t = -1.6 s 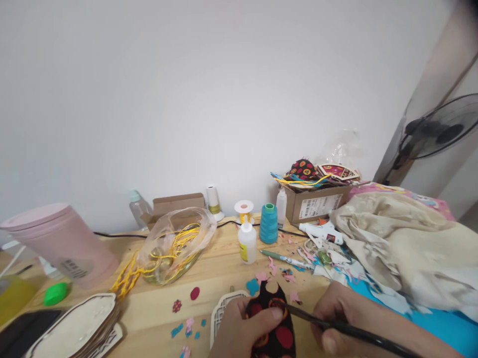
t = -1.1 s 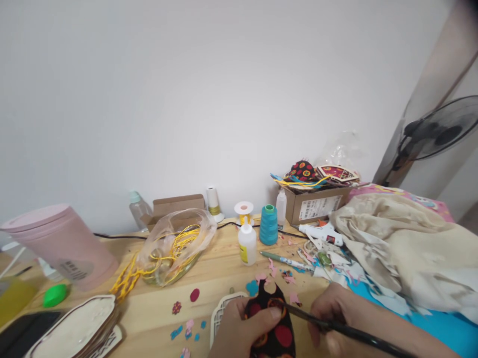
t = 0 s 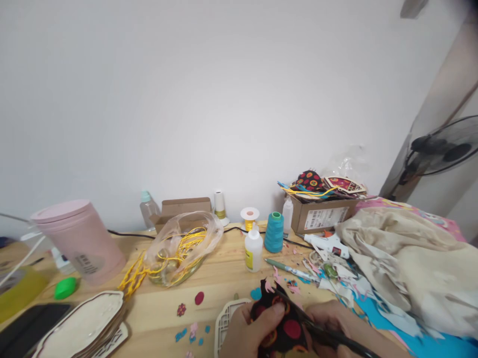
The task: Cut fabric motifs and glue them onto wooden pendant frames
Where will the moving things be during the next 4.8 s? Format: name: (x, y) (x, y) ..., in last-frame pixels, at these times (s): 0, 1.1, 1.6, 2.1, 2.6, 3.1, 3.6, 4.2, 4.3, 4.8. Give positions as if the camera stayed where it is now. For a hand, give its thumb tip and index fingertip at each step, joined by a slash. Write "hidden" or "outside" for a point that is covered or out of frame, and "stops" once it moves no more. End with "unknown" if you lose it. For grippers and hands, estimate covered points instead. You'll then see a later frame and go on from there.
black patterned fabric piece: (281, 320) (283, 320) (283, 320) (283, 318) (282, 321) (287, 329) (282, 287) (266, 300) (264, 297) (257, 292)
large black scissors: (326, 333) hidden hidden hidden (364, 332) (372, 301) (324, 299) (352, 291) (352, 304) hidden
left hand: (283, 301)/(284, 318) (283, 293)/(289, 317) (283, 292)/(288, 319) (288, 303)/(289, 323) (287, 310)/(284, 302) (303, 325)/(289, 311) (264, 279)/(281, 284) (284, 299)/(279, 290) (279, 296)/(275, 288) (272, 290)/(267, 282)

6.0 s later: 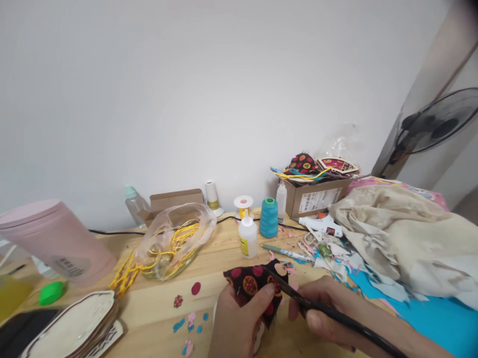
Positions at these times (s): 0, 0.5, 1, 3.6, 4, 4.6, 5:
large black scissors: (325, 311) (325, 311) (327, 312) hidden hidden (312, 310) (316, 310)
right hand: (304, 315)/(309, 330) (305, 318)/(313, 332) (308, 326)/(309, 333) unknown

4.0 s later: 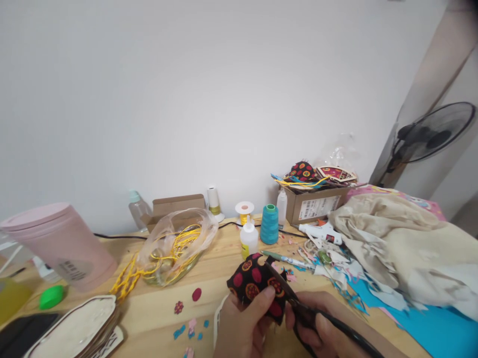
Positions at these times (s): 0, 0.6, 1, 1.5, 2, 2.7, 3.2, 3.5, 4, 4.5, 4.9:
black patterned fabric piece: (258, 282) (258, 283) (258, 285) (266, 290) (263, 286) (269, 292) (268, 291) (266, 289) (266, 289) (264, 286) (262, 286)
large black scissors: hidden (314, 316) (317, 316) hidden hidden hidden (332, 320) (330, 318) (330, 317) (331, 320) (329, 321)
left hand: (276, 284)/(272, 282) (278, 285)/(272, 279) (275, 286)/(269, 275) (284, 292)/(277, 287) (280, 288)/(273, 280) (284, 297)/(276, 282) (282, 294)/(275, 282) (282, 293)/(274, 279) (283, 292)/(273, 277) (279, 287)/(271, 277) (277, 286)/(269, 278)

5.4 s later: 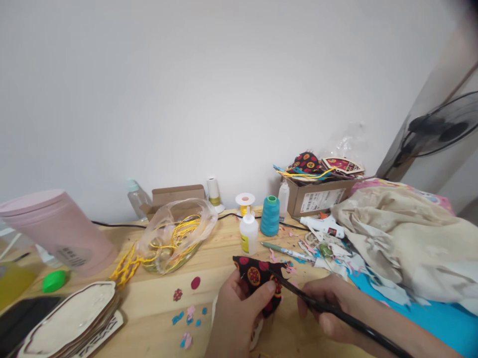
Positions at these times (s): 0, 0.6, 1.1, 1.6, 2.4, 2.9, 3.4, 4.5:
black patterned fabric piece: (261, 277) (263, 277) (264, 278) (267, 280) (271, 282) (272, 284) (273, 284) (268, 281)
large black scissors: (331, 309) (332, 311) (333, 312) (339, 314) (344, 320) (344, 323) (343, 325) (335, 317)
left hand: (276, 278)/(267, 267) (277, 280)/(268, 267) (279, 282)/(269, 268) (284, 284)/(271, 270) (277, 280)/(265, 265) (273, 274)/(270, 273) (274, 273)/(272, 270) (267, 270)/(266, 268)
right hand: (319, 326)/(310, 327) (316, 324)/(315, 326) (320, 329)/(314, 328) (329, 334)/(319, 330) (329, 347)/(319, 333) unknown

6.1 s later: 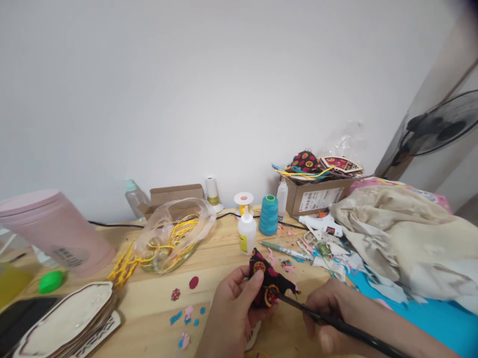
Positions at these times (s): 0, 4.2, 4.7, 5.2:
large black scissors: (331, 322) (324, 311) (338, 310) (357, 309)
left hand: (266, 271)/(267, 270) (278, 282)/(275, 274) (262, 270)/(262, 264) (265, 272)/(264, 267)
right hand: (311, 348)/(323, 346) (314, 306)/(306, 323) unknown

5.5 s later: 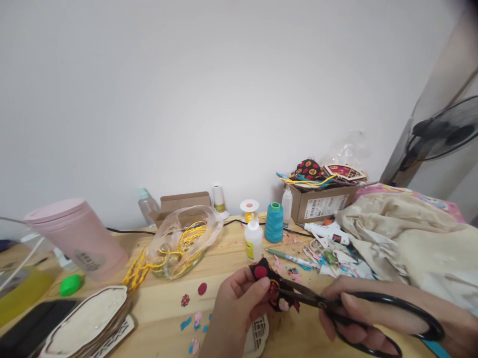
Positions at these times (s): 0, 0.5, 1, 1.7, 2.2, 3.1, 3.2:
large black scissors: (347, 311) (338, 313) (329, 313) stops
right hand: (335, 294)/(328, 338) (331, 308)/(316, 328) (325, 315)/(312, 317) (321, 315)/(322, 334) (318, 323)/(335, 337) (320, 324)/(342, 335) (319, 326)/(339, 340)

